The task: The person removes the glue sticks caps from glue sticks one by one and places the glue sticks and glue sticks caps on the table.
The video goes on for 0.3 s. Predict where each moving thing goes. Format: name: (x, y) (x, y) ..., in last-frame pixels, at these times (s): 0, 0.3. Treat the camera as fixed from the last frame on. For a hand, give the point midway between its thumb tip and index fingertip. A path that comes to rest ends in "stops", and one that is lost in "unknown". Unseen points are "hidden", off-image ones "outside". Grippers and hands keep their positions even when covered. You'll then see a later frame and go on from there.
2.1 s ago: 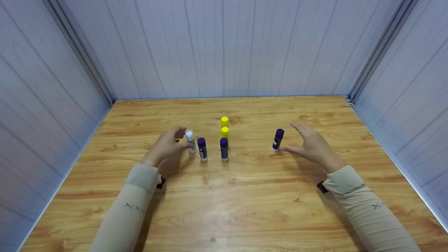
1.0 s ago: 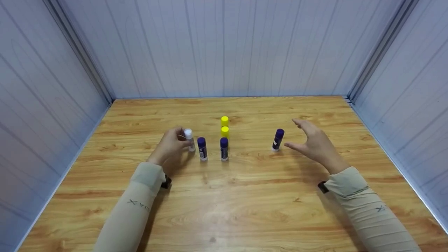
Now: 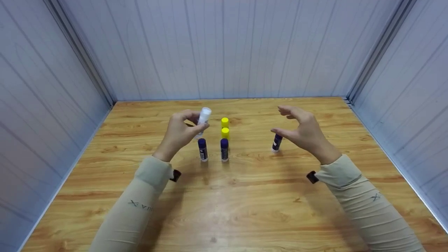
white glue stick: (202, 125) (219, 128)
translucent glue stick cap: (206, 112) (228, 119)
left hand: (205, 120) (224, 127)
right hand: (273, 118) (261, 119)

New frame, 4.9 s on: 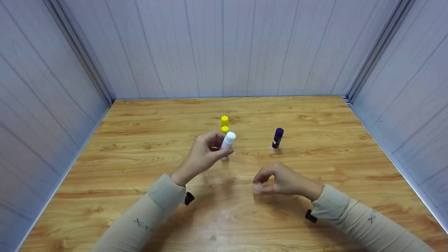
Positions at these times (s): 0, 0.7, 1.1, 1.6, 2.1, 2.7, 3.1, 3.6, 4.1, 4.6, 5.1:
white glue stick: (227, 143) (227, 150) (229, 158) (231, 176) (234, 190) stops
translucent glue stick cap: (258, 188) (260, 196) stops
left hand: (230, 145) (229, 151) (231, 159) (233, 179) (233, 191) (234, 192) (227, 171) (208, 135) (200, 141) (200, 148) (201, 149)
right hand: (254, 187) (256, 197) stops

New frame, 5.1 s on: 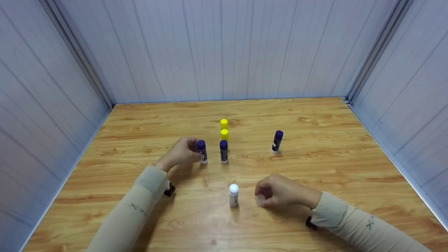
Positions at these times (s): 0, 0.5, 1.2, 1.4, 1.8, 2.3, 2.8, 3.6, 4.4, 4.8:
purple glue stick: (203, 155) (201, 148) (200, 133) (205, 132) (217, 136) (235, 143) (239, 141) (242, 140) (236, 142) (231, 143)
purple glue stick cap: (201, 144) (198, 138) (197, 120) (204, 118) (222, 122) (244, 135) (250, 134) (252, 134) (269, 130) (263, 142)
left hand: (201, 152) (200, 146) (201, 130) (207, 127) (221, 132) (239, 142) (244, 140) (247, 140) (237, 143) (234, 143)
right hand: (257, 201) (256, 199) (256, 166) (256, 155) (250, 141) (244, 136) (245, 134) (249, 133) (265, 129) (260, 142)

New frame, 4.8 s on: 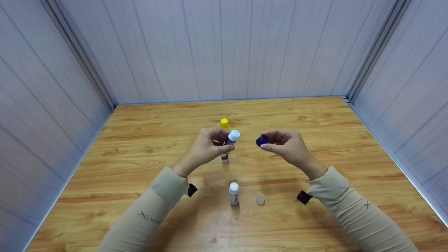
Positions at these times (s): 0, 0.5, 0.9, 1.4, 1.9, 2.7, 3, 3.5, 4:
purple glue stick: (230, 141) (228, 146) (227, 149) (227, 153) (227, 157) (230, 173) (232, 176) stops
purple glue stick cap: (262, 141) (258, 159) (257, 172) (258, 182) (258, 186) stops
left hand: (233, 142) (230, 146) (229, 149) (230, 153) (229, 158) (231, 173) (231, 177) (230, 177) (218, 152)
right hand: (259, 140) (254, 158) (255, 172) (256, 182) (256, 187) stops

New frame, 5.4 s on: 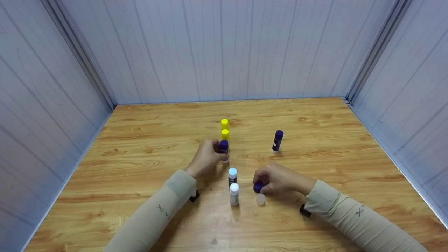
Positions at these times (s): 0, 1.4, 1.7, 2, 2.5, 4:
purple glue stick: (225, 154) (215, 146) (213, 143) (213, 140) (220, 136) (238, 141)
purple glue stick cap: (224, 144) (214, 138) (211, 133) (213, 129) (223, 127) (248, 134)
left hand: (225, 151) (216, 146) (213, 142) (213, 138) (223, 135) (243, 141)
right hand: (256, 187) (259, 172) (260, 163) (259, 151) (258, 136) (245, 134)

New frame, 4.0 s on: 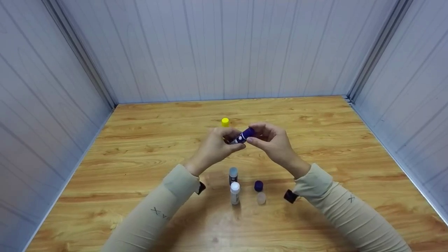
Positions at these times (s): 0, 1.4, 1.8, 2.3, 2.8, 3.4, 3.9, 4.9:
purple glue stick: (239, 139) (235, 138) (233, 137) (228, 134) (227, 136) (226, 141) (227, 145) (228, 148)
purple glue stick cap: (249, 133) (266, 126) (263, 130) (257, 144) (255, 159) (255, 169) (257, 173) (257, 174)
left hand: (243, 140) (235, 140) (234, 139) (231, 134) (229, 136) (229, 141) (229, 144) (231, 147)
right hand: (246, 132) (263, 124) (260, 129) (254, 143) (250, 158) (252, 168) (253, 172) (254, 174)

